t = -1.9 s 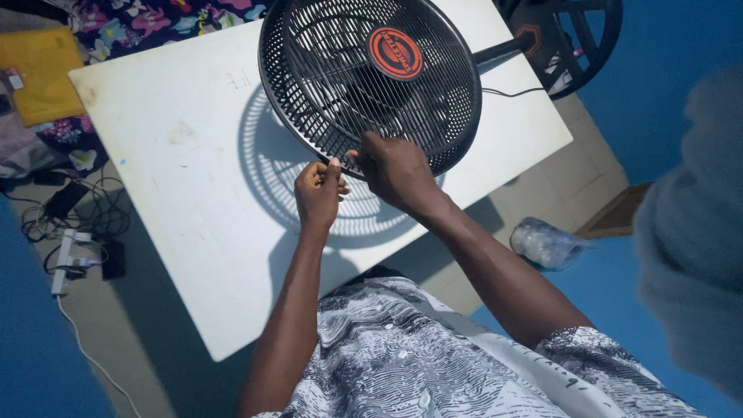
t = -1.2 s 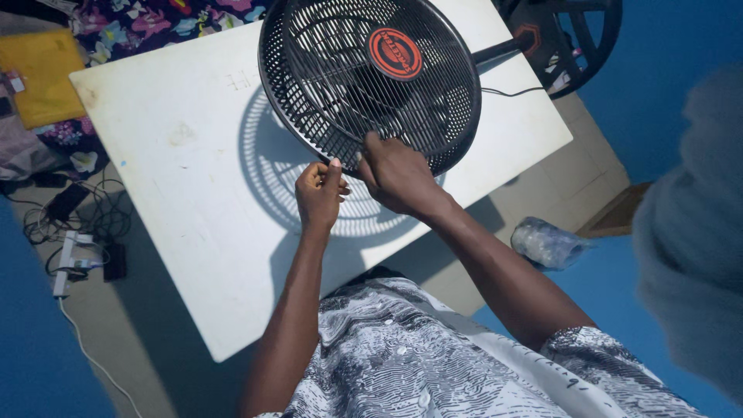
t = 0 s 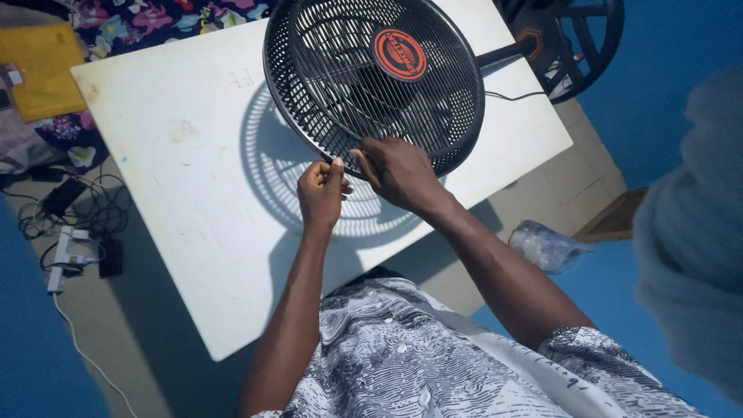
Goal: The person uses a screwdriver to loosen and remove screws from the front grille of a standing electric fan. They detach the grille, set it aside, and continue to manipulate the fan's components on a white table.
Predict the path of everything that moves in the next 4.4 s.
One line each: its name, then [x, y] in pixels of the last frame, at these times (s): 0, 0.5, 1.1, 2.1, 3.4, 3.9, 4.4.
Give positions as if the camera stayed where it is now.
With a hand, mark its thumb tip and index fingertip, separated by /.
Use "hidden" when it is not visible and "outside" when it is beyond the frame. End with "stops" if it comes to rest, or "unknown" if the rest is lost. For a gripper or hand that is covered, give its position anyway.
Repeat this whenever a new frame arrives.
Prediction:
black standing electric fan: [388, 81] [387, 82] [390, 82] [389, 81] [386, 77] [372, 90] [372, 90]
small yellow screwdriver: hidden hidden [366, 152] [369, 151] [422, 138] [431, 149] [448, 152]
left hand: [339, 159]/[340, 177] [339, 160]/[340, 176] [341, 159]/[340, 177] [341, 160]/[341, 176] [314, 164]/[337, 175] [352, 196]/[356, 197] [394, 181]/[394, 186]
right hand: [357, 156]/[370, 161] [359, 153]/[374, 161] [359, 152]/[375, 165] [360, 149]/[374, 172] [411, 131]/[422, 163] [436, 144]/[436, 163] [454, 153]/[445, 154]

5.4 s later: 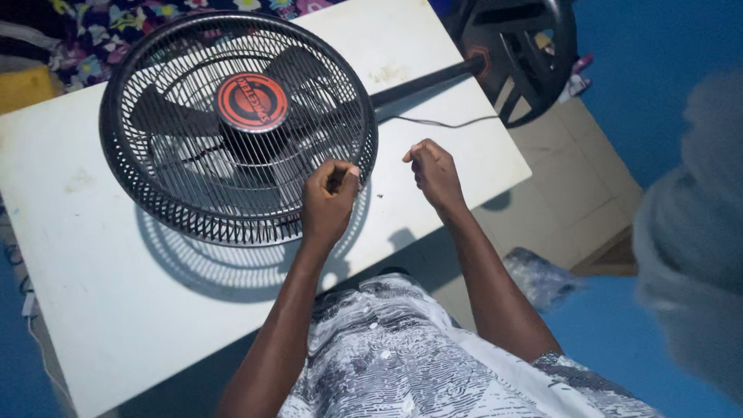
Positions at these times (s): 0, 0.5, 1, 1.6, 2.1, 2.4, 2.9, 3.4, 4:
small yellow screwdriver: [396, 154] [412, 146] [387, 187] [385, 189] [384, 196] [395, 192] [400, 187] [411, 173] [411, 173]
left hand: [356, 172]/[357, 176] [361, 167]/[362, 173] [360, 190]/[360, 194] [361, 210]/[361, 214] [343, 209]/[343, 216] [339, 208]/[338, 214] [335, 209]/[337, 214] [356, 155]/[357, 161] [322, 104]/[306, 84]
right hand: [417, 148]/[408, 164] [410, 153]/[403, 156] [388, 187]/[391, 190] [380, 195]/[388, 186] [385, 191]/[396, 179] [404, 196]/[416, 187] [411, 194]/[419, 186] [427, 130]/[435, 122] [389, 98]/[397, 95]

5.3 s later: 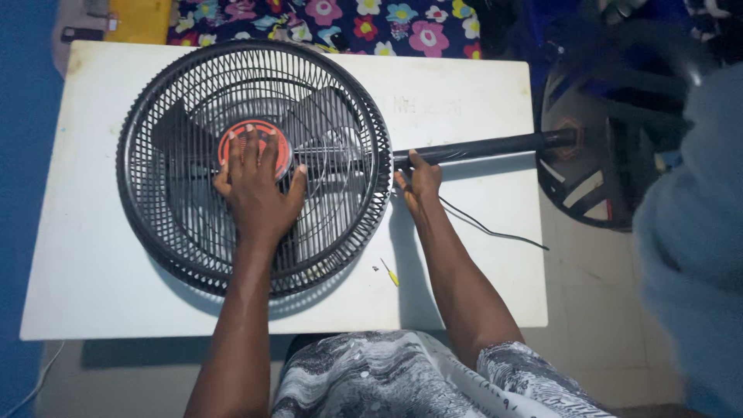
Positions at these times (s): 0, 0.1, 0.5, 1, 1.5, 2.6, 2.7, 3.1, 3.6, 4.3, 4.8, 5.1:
black standing electric fan: [267, 166] [265, 165] [268, 163] [278, 173] [291, 175] [291, 205] [293, 209] [303, 222] [325, 222] [345, 184] [348, 183] [353, 183]
left hand: [301, 172]/[272, 135] [299, 169]/[268, 136] [302, 168]/[271, 136] [211, 155]/[170, 131] [266, 172]/[237, 138] [377, 64]/[357, 56] [376, 67]/[356, 60] [354, 60]/[334, 56] [284, 50]/[269, 54] [210, 79]/[205, 96] [191, 129]/[194, 151] [198, 159]/[197, 181]
right hand: [411, 152]/[412, 154] [411, 148]/[413, 150] [415, 139]/[420, 146] [408, 101]/[416, 105] [403, 76]/[412, 77] [358, 78]/[364, 50] [355, 80]/[362, 47] [386, 173]/[402, 145] [379, 136]/[387, 107] [326, 61]/[333, 49] [283, 161]/[291, 109] [283, 186]/[284, 140]

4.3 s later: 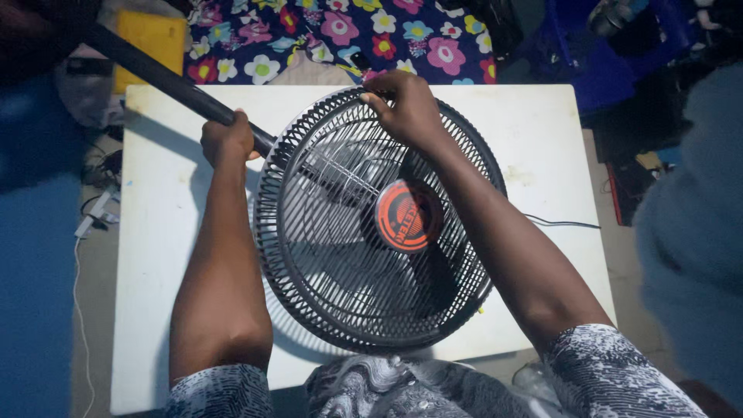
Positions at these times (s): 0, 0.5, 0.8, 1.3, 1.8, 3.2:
black standing electric fan: [371, 214] [375, 213] [379, 213] [377, 213] [395, 210] [402, 206]
left hand: [241, 109]/[234, 124] [218, 156]/[219, 178] [223, 186]/[220, 207] [223, 203]/[230, 217] [244, 209]/[250, 218] [381, 235]/[359, 200]
right hand: [363, 97]/[368, 85] [320, 195]/[330, 144] [318, 219]/[320, 173] [315, 226]/[313, 184] [318, 251]/[313, 211] [414, 234]/[419, 198]

